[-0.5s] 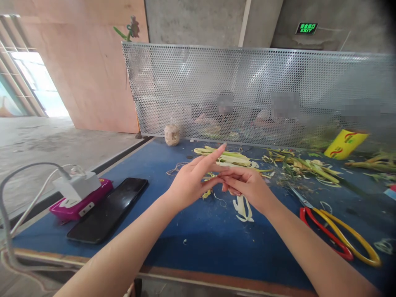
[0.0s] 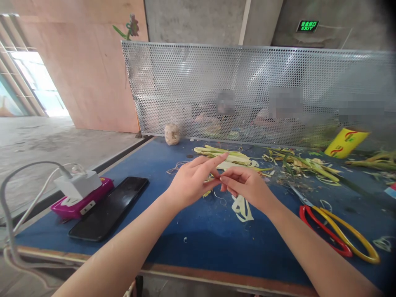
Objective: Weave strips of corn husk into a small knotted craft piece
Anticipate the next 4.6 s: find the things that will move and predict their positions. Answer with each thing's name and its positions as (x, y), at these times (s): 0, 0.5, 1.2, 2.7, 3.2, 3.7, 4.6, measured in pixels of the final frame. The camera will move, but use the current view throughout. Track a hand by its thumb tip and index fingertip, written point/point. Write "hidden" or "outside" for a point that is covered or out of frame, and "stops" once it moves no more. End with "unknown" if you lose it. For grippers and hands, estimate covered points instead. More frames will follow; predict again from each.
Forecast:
knotted corn husk piece with loose strips: (222, 178) (228, 181) (229, 183) (227, 179) (228, 179) (230, 180) (220, 177)
left hand: (221, 181)/(229, 155) (218, 176)/(227, 151) (221, 176)/(227, 147) unknown
right hand: (221, 178)/(221, 185) (222, 174)/(221, 179) (226, 172)/(223, 169) (228, 167)/(226, 168) (227, 168)/(225, 168) (229, 168)/(225, 168) (225, 172)/(220, 172)

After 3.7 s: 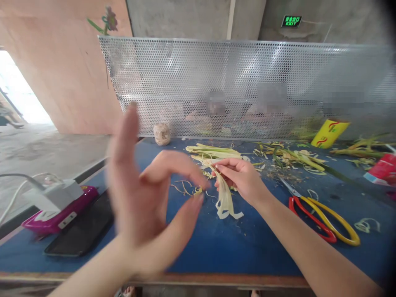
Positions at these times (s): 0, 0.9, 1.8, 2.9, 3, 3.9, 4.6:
knotted corn husk piece with loose strips: (219, 180) (208, 177) (209, 181) (206, 180) (205, 180) (206, 177) (208, 177)
left hand: (206, 217)/(207, 179) (207, 174)/(195, 137) (210, 175)/(186, 139) (204, 173)/(185, 138) (204, 172)/(184, 138) (206, 175)/(184, 139) (205, 175)/(192, 141)
right hand: (218, 167)/(214, 167) (213, 172)/(209, 172) (215, 176)/(210, 173) (214, 176)/(211, 175) (215, 176)/(212, 175) (216, 173)/(214, 172) (217, 174)/(217, 175)

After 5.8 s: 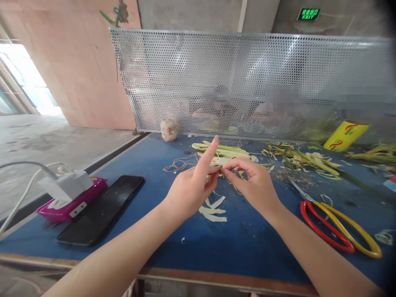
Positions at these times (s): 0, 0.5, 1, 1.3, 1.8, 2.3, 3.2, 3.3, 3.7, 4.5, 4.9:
knotted corn husk piece with loose strips: (220, 173) (222, 176) (221, 175) (219, 175) (212, 177) (218, 174) (220, 173) (220, 173) (221, 173) (217, 173) (210, 178)
left hand: (216, 177)/(218, 140) (216, 176)/(230, 152) (222, 184)/(252, 170) (214, 175)/(230, 146) (213, 165)/(207, 146) (214, 170)/(214, 156) (216, 173)/(214, 151) (215, 173)/(213, 151) (215, 176)/(212, 151) (213, 170)/(200, 146) (210, 164)/(193, 145)

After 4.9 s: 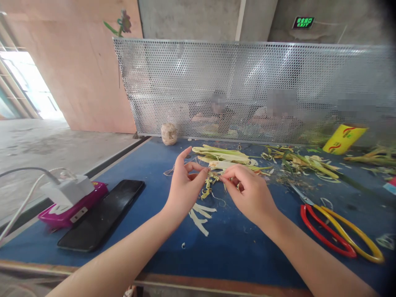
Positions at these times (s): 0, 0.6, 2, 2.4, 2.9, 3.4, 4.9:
left hand: (210, 168)/(193, 150) (212, 166)/(200, 153) (217, 173)/(188, 144) (212, 168)/(189, 146) (212, 168)/(198, 151) (213, 166)/(200, 150) (209, 176)/(212, 147)
right hand: (225, 178)/(225, 182) (224, 178)/(223, 181) (224, 180)/(222, 182) (223, 182)/(223, 187) (221, 186)/(220, 190) (219, 178)/(217, 188) (220, 177)/(218, 183)

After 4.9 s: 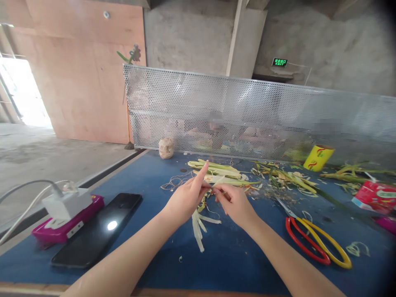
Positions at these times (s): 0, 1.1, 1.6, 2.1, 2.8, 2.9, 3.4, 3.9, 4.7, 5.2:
knotted corn husk piece with loose strips: (205, 196) (205, 202) (203, 202) (205, 201) (216, 191) (217, 191) (218, 195) (215, 195) (212, 189) (214, 192)
left hand: (206, 190)/(209, 164) (202, 193)/(200, 165) (203, 190)/(200, 166) (204, 191)/(203, 162) (225, 220)/(239, 221) (224, 216)/(236, 217) (216, 194)/(219, 165) (211, 199)/(200, 162) (220, 208)/(235, 201) (227, 235)/(247, 229)
right hand: (216, 191)/(213, 197) (208, 201)/(210, 212) (210, 197)/(206, 193) (211, 193)/(212, 194) (220, 202)/(220, 202) (220, 202)/(219, 201) (221, 198)/(217, 196) (214, 203)/(214, 209) (216, 195)/(217, 197) (214, 199)/(213, 202)

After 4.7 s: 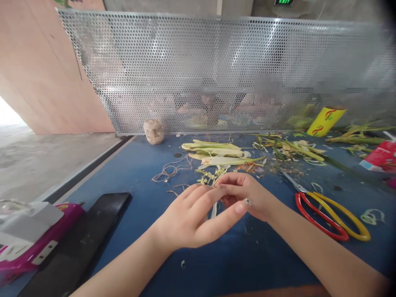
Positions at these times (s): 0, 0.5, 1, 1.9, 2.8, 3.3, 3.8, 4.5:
knotted corn husk piece with loose strips: (212, 183) (214, 184) (211, 191) (215, 187) (213, 188) (214, 187) (215, 190) (218, 195)
left hand: (225, 211)/(246, 201) (236, 237)/(266, 237) (210, 195)/(196, 152) (208, 192)/(200, 154) (210, 190)/(204, 155) (217, 188)/(200, 154) (216, 189)/(202, 156) (218, 199)/(216, 168)
right hand: (217, 188)/(218, 190) (215, 193)/(215, 195) (218, 189)/(217, 192) (217, 186)/(218, 192) (219, 188)/(216, 190) (224, 185)/(218, 188) (224, 187)/(219, 189) (230, 190)/(221, 193)

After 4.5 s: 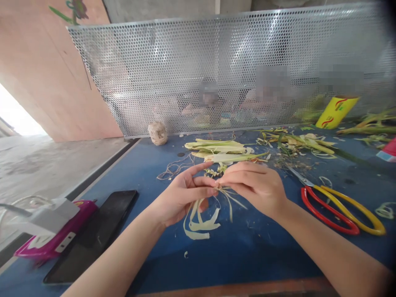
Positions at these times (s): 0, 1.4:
left hand: (216, 192)/(215, 163) (217, 194)/(204, 163)

